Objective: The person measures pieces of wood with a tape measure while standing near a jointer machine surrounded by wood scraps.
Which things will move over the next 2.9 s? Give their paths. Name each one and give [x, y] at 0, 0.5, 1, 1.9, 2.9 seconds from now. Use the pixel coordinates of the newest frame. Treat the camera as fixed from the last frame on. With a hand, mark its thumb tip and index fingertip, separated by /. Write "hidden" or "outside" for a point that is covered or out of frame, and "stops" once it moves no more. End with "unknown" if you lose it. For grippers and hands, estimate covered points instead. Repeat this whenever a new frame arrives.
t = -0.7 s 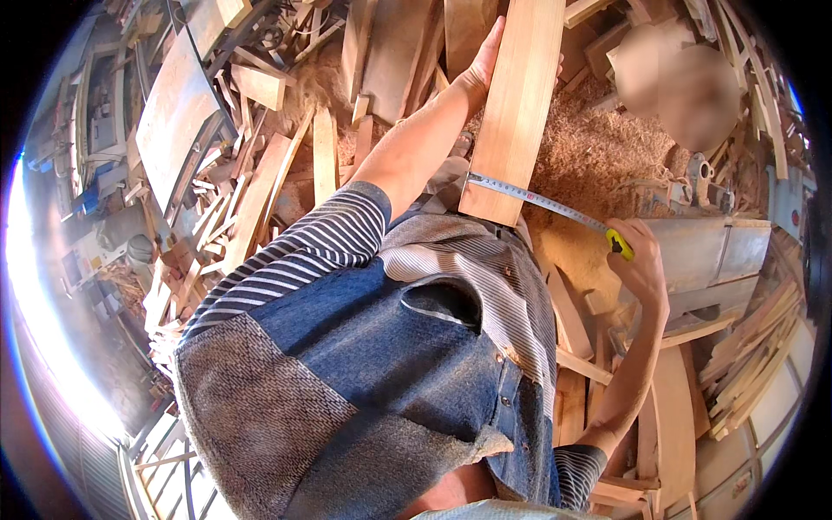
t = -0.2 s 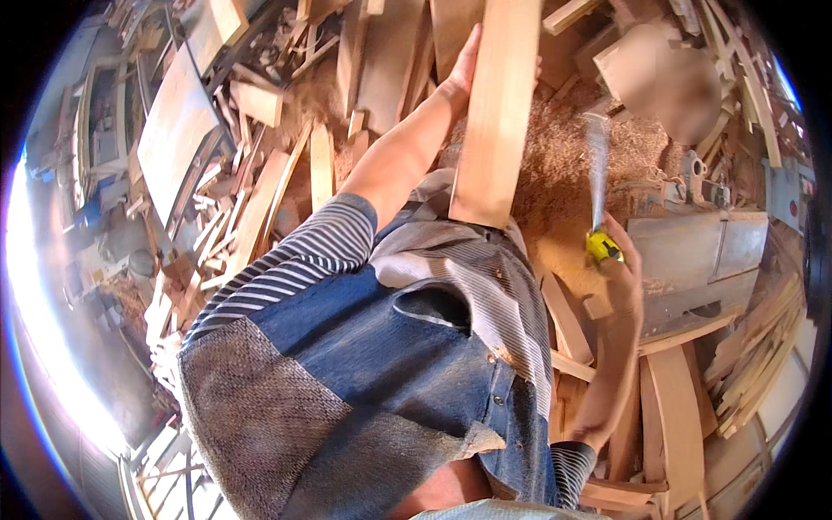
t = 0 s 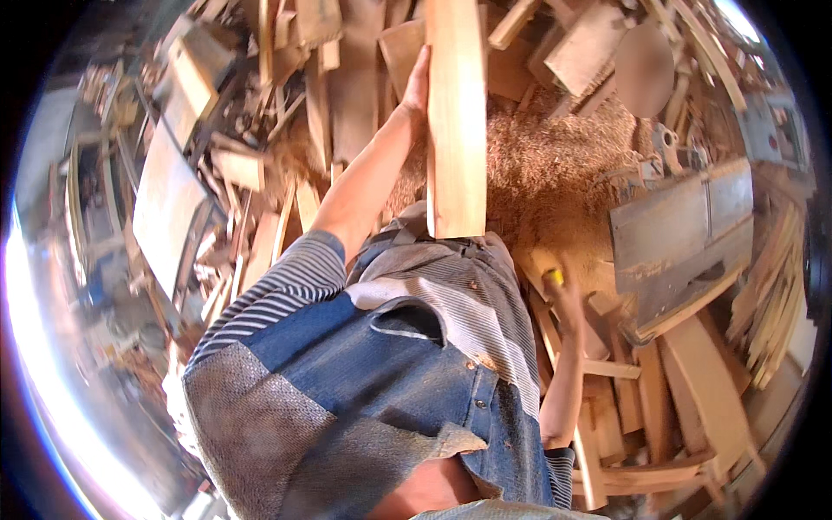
long light wooden plank: [456, 101] [477, 87] [540, 123] [625, 105] [664, 117]
yellow tape measure: [555, 278] [503, 360] [552, 377] hidden [581, 387]
left hand: [421, 46]/[457, 54] [478, 36]/[491, 44] [561, 81]/[565, 91] [562, 114]/[565, 125] [686, 114]/[694, 132]
right hand: [546, 281]/[553, 258] [525, 357]/[519, 353] [572, 379]/[567, 378] [578, 365]/[574, 370] [573, 391]/[575, 393]

